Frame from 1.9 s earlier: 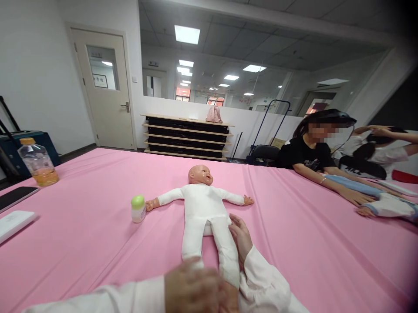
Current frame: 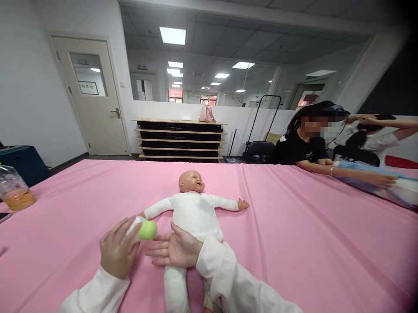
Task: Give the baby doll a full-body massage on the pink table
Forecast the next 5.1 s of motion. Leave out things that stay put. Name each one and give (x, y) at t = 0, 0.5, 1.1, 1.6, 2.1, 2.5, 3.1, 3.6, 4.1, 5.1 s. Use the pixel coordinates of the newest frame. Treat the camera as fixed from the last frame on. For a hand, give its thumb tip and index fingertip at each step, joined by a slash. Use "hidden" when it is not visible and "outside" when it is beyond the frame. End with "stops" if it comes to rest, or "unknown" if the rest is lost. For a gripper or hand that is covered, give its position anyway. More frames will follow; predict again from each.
small lotion bottle with green cap: (141, 230) (147, 242) (127, 238) stops
left hand: (138, 233)/(140, 224) (142, 248)/(156, 244) (136, 235)/(116, 224) (165, 266)/(175, 248) (175, 247)/(185, 232) (176, 251)/(189, 237) (173, 255)/(186, 245) (172, 256)/(184, 248) (175, 208)/(180, 202) (193, 173)/(190, 168)
right hand: (170, 220)/(151, 242) (166, 225)/(153, 242) (165, 231)/(153, 244) (165, 230)/(150, 248) (169, 220)/(156, 238) (185, 208)/(160, 220) (186, 208)/(163, 218) (184, 210)/(163, 219) (190, 184)/(186, 183) (193, 173)/(192, 176)

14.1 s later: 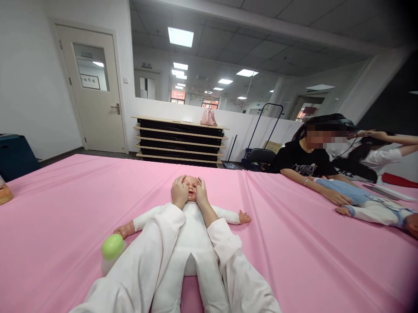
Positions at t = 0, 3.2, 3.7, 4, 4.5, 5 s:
right hand: (197, 186)/(198, 177) (211, 221)/(213, 214) unknown

